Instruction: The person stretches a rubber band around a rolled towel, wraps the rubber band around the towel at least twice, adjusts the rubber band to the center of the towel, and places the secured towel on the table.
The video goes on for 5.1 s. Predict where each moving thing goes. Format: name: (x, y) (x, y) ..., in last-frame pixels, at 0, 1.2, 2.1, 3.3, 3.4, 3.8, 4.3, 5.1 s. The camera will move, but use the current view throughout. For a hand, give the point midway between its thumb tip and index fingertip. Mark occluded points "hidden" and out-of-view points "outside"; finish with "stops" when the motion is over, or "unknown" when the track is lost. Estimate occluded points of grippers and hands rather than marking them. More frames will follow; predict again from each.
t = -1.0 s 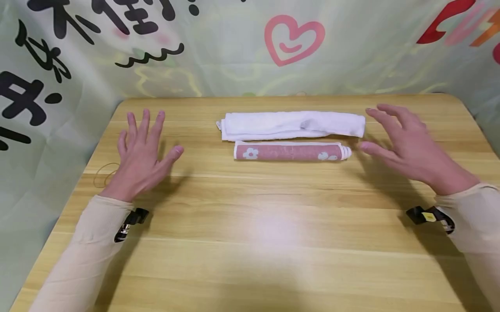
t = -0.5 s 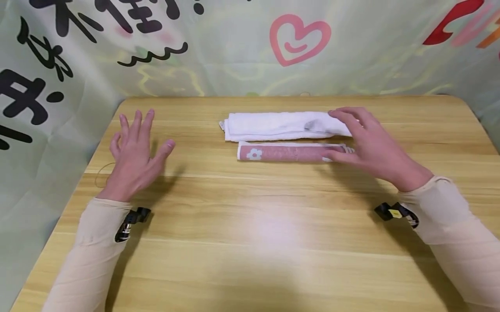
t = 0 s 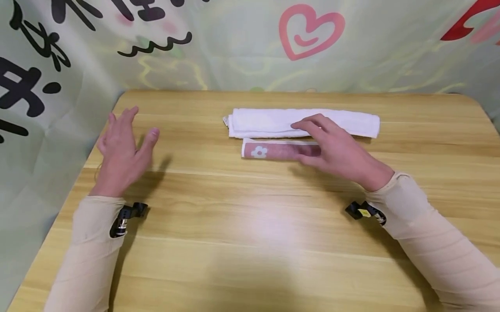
rolled pink floral towel: (298, 151) (302, 151) (307, 153) (316, 164) (318, 164) (316, 152) (322, 148) (314, 168)
orange rubber band: hidden hidden (129, 172) (136, 145) (136, 141) (149, 141) (174, 142) (233, 132)
left hand: (147, 118) (131, 152) (131, 166) (149, 142) (149, 142) (166, 143) (192, 141) (239, 134)
right hand: (298, 143) (278, 159) (281, 153) (291, 164) (293, 164) (301, 150) (318, 133) (310, 136)

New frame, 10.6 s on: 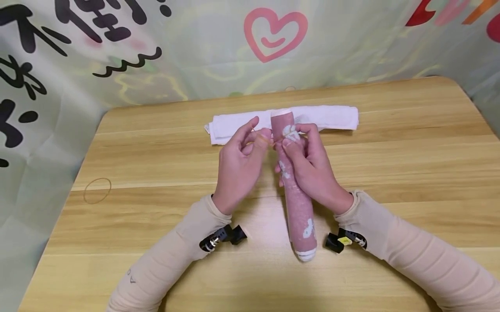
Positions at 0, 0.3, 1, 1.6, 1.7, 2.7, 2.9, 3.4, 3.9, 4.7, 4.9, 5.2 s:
rolled pink floral towel: (295, 186) (292, 191) (290, 198) (288, 206) (288, 207) (288, 205) (290, 201) (294, 192) (297, 190) (296, 191) (298, 190) (299, 187)
orange rubber band: (265, 139) (262, 137) (265, 142) (262, 153) (262, 153) (264, 155) (267, 152) (273, 143) stops
left hand: (268, 125) (268, 122) (275, 134) (269, 141) (269, 142) (267, 140) (267, 135) (262, 136) (276, 146) (272, 150) stops
right hand: (292, 136) (282, 144) (271, 153) (265, 165) (264, 166) (264, 158) (268, 154) (278, 146) (281, 148) (281, 146) (283, 145) (285, 143)

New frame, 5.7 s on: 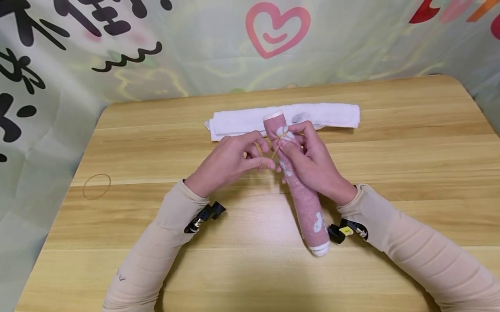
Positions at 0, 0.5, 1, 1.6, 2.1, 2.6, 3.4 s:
orange rubber band: (276, 148) (284, 153) (282, 161) (278, 148) (275, 139) (272, 138) (260, 132)
left hand: (276, 162) (294, 179) (309, 178) (295, 148) (278, 129) (267, 113) (275, 123)
right hand: (288, 138) (290, 137) (288, 142) (289, 142) (298, 132) (300, 130) (281, 147)

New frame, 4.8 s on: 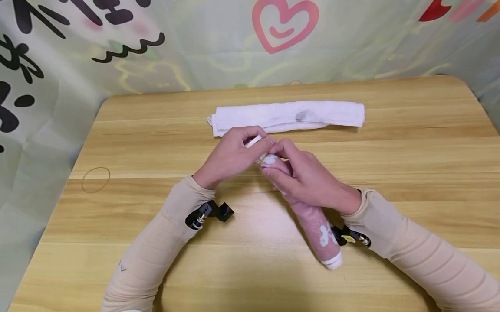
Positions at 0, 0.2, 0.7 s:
orange rubber band: (264, 158) (266, 154) (274, 147)
right hand: (273, 166) (275, 162) (280, 150)

